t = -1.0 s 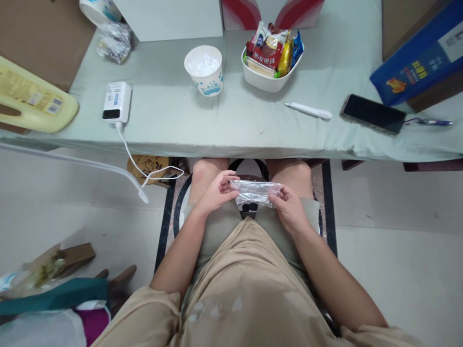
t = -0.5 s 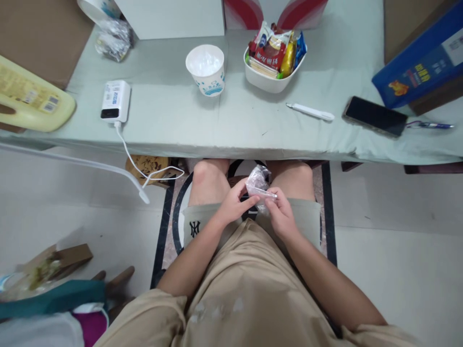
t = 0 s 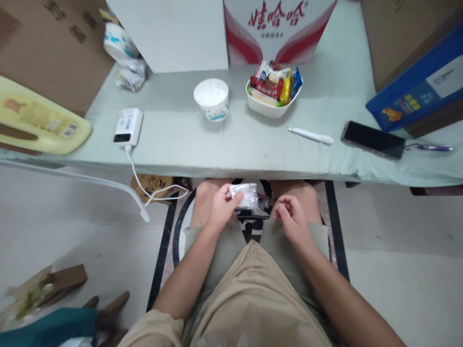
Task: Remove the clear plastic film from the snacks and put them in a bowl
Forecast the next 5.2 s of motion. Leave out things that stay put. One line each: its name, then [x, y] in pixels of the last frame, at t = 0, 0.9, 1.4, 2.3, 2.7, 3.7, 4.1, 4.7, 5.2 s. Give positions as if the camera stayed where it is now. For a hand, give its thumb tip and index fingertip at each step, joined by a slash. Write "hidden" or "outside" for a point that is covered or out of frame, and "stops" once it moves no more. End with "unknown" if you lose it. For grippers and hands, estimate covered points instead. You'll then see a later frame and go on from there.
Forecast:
clear plastic film: [245, 196] [212, 84] hidden hidden hidden hidden hidden hidden hidden
white paper cup with blue print: [213, 99] [213, 99] [212, 91] [248, 85] [271, 84] [321, 80] [319, 80] [336, 27] [336, 27]
white bowl filled with snacks: [273, 92] [273, 92] [273, 92] [299, 79] [333, 60] outside outside outside hidden
left hand: [246, 191]/[237, 192] [214, 110]/[214, 100] [215, 103]/[218, 97] [248, 97]/[253, 94] [265, 98]/[274, 96] [311, 84]/[324, 77] [263, 107]/[262, 103] [259, 107]/[259, 104] [244, 113]/[247, 112]
right hand: [277, 201]/[279, 201] [276, 209]/[273, 216] [277, 183]/[274, 187] [307, 97]/[309, 98] [312, 97]/[316, 92] [323, 109]/[318, 99] [299, 98]/[301, 85] [299, 96]/[303, 86] [278, 121]/[274, 109]

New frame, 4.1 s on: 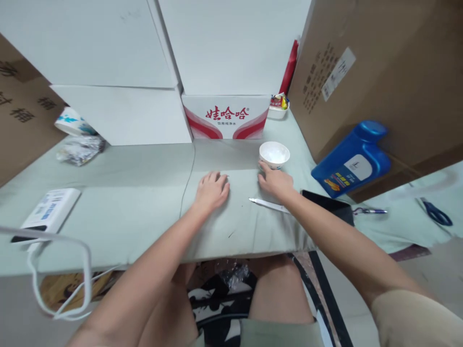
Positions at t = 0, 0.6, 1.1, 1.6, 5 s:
white paper cup with blue print: [274, 156] [277, 121] [277, 121] [277, 121] hidden
left hand: [227, 184]/[227, 178] [224, 184]/[224, 179] [200, 209]/[206, 204] [146, 218]/[146, 226] [143, 211]/[146, 221]
right hand: [259, 175]/[260, 162] [259, 173]/[261, 162] [240, 207]/[237, 190] [113, 181]/[116, 174] unknown

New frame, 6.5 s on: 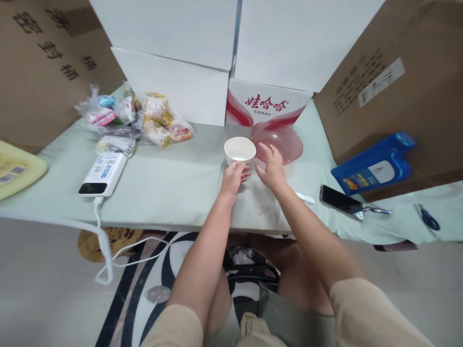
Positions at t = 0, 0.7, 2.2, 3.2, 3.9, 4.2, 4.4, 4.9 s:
white paper cup with blue print: [239, 154] [237, 144] stops
red and cream snack packet: [181, 130] [182, 132] [232, 177] [228, 178] [219, 172] [243, 188] [245, 190] [253, 188]
clear plastic film: [181, 128] [183, 130] [232, 171] [232, 176] [222, 170] [245, 185] [248, 188] [266, 178]
white utility knife: [305, 198] [305, 198] [305, 198] [273, 188] [263, 191] [271, 187] [287, 191] [287, 191]
left hand: [244, 163]/[246, 165] [198, 144]/[193, 131] [243, 178]/[237, 173] [243, 182]/[232, 172] [236, 174]/[220, 165] [248, 183]/[237, 174] [253, 184]/[242, 176] [252, 196]/[245, 179]
right hand: [258, 167]/[258, 148] [242, 190]/[236, 178] [238, 201]/[236, 174] [276, 192]/[272, 191] [265, 196]/[265, 192] [278, 189]/[274, 184] [263, 199]/[261, 185] [281, 179]/[289, 169]

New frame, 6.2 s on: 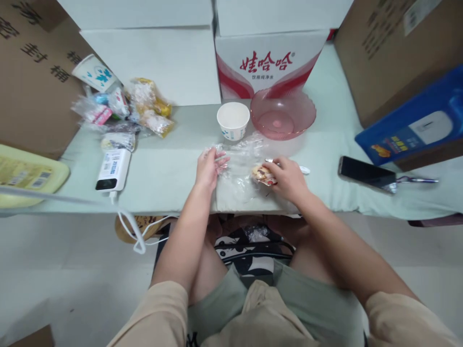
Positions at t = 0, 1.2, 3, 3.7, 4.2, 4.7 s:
red and cream snack packet: [263, 174] hidden [275, 127] hidden hidden [291, 130]

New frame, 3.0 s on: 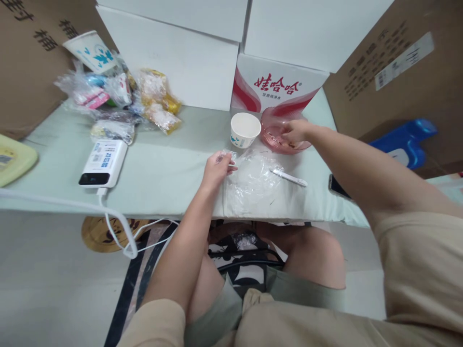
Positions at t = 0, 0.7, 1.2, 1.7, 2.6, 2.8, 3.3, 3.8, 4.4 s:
red and cream snack packet: [279, 141] hidden hidden [292, 146] stops
clear plastic film: [252, 179] [252, 180] [252, 180] [251, 181] [236, 183] [248, 181] [249, 179] [256, 181] [247, 181]
left hand: [232, 152]/[231, 158] [231, 152]/[230, 158] [232, 151]/[231, 157] [231, 152]/[231, 156] [213, 161]/[199, 143] [230, 190]/[228, 179] [229, 191]/[234, 183] [222, 167]/[217, 173] [213, 162]/[208, 165]

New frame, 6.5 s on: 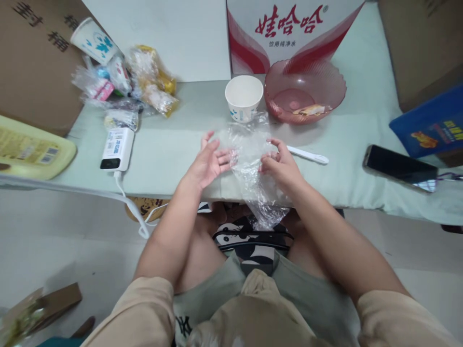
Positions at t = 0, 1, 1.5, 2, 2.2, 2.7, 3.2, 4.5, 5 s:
clear plastic film: [250, 164] [251, 179] [258, 166] [255, 162] [259, 165] [254, 164] [266, 160] [237, 87] hidden
left hand: [227, 141]/[222, 134] [243, 176]/[239, 159] [247, 156]/[242, 153] [244, 156]/[238, 152] [238, 155]/[236, 145] [243, 161]/[236, 142] [261, 172]/[259, 151] [241, 150]/[240, 151] [236, 152]/[238, 154]
right hand: [260, 160]/[264, 141] [264, 171]/[264, 172] [270, 158]/[277, 141] [266, 166]/[269, 163] [278, 162]/[271, 159] [265, 171]/[271, 152] [265, 175]/[270, 160] [243, 94]/[237, 90] [213, 65]/[213, 74]

